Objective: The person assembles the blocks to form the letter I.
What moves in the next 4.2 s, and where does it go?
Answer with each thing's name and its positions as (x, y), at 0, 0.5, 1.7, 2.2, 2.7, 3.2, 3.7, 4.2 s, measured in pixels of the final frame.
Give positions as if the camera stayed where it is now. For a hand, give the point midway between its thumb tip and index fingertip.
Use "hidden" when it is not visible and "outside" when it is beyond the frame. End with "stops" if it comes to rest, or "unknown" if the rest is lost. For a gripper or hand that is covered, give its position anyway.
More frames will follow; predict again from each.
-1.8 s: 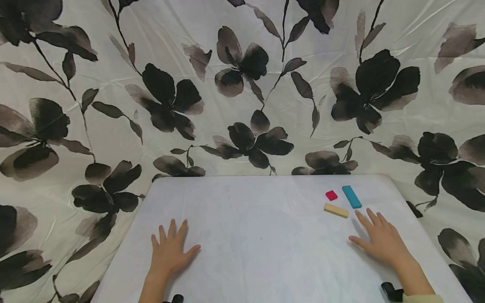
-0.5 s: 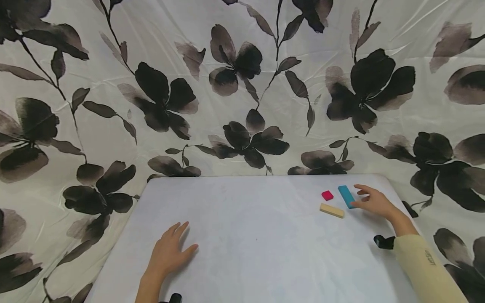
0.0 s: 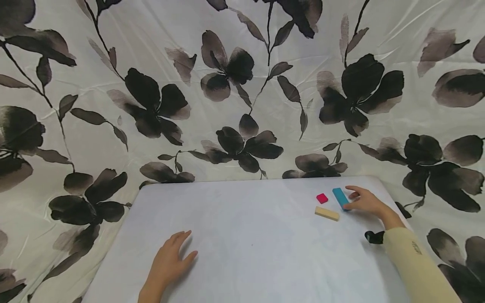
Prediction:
long blue block: (341, 199) (340, 199) (339, 199) (340, 201) (338, 199) (332, 196) (321, 198) (307, 203)
left hand: (188, 240) (192, 243) (209, 242) (214, 238) (221, 237) (228, 236) (231, 232) (232, 230)
right hand: (335, 197) (331, 197) (330, 200) (330, 201) (328, 198) (321, 196) (312, 197) (297, 200)

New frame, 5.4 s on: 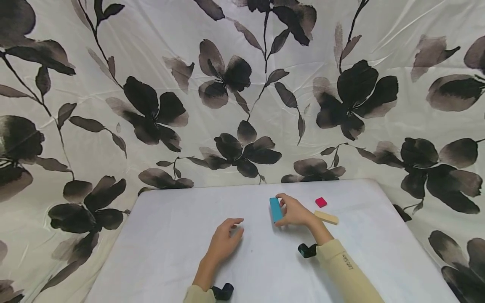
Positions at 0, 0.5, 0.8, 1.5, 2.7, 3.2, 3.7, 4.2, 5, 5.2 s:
long blue block: (276, 210) (266, 213) (262, 213) (251, 217) (244, 221) stops
left hand: (236, 223) (232, 222) (230, 221) (226, 218) (231, 214) stops
right hand: (268, 209) (257, 211) (253, 212) (243, 216) (235, 220) (235, 220) (235, 219) (234, 218) (250, 215) (261, 217)

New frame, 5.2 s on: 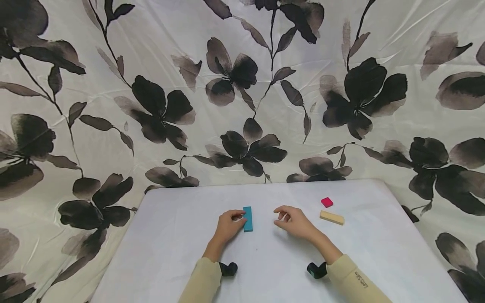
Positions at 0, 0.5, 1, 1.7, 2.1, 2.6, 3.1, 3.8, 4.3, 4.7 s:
long natural wood block: (332, 217) (332, 217) (332, 217) (332, 217) (331, 218) (326, 221) (325, 221) (320, 222) (304, 226) (289, 229)
right hand: (267, 216) (307, 210) (331, 212) (332, 218) (329, 219) (320, 222) (317, 220) (311, 221) (295, 226) (280, 229)

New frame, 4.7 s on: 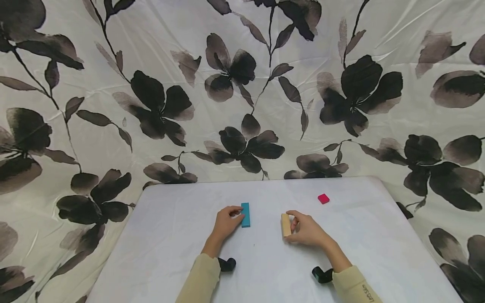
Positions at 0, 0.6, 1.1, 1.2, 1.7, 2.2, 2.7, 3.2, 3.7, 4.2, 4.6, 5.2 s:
long natural wood block: (286, 225) (269, 229) (262, 232) (260, 233) (256, 235) (250, 238) stops
right hand: (277, 225) (261, 228) (254, 231) (253, 232) (247, 233) (243, 236) stops

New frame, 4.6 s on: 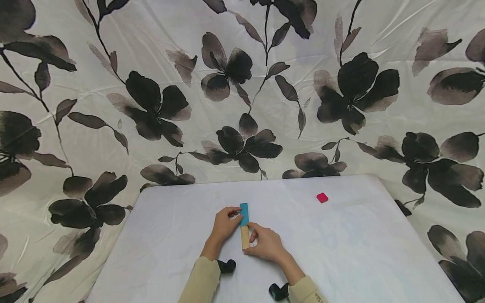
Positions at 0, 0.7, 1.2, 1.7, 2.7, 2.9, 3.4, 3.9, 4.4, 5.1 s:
left hand: (236, 211) (236, 211) (236, 211) (236, 211) (235, 218) (235, 219) (236, 222) stops
right hand: (238, 236) (238, 237) (239, 235) (239, 235) (239, 235) (239, 234) (246, 225) (278, 199) (305, 189) (319, 196)

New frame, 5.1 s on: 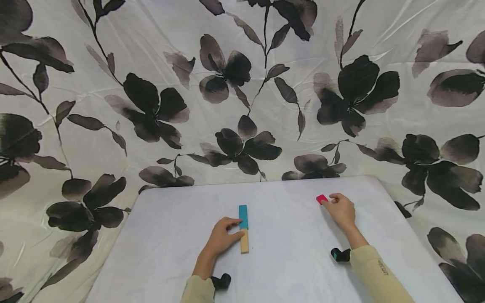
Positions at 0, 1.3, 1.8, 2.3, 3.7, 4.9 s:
small red square block: (322, 199) (321, 199) (310, 197) (294, 196) (267, 192) (251, 191)
right hand: (318, 198) (316, 201) (306, 199) (290, 196) (262, 192) (247, 191)

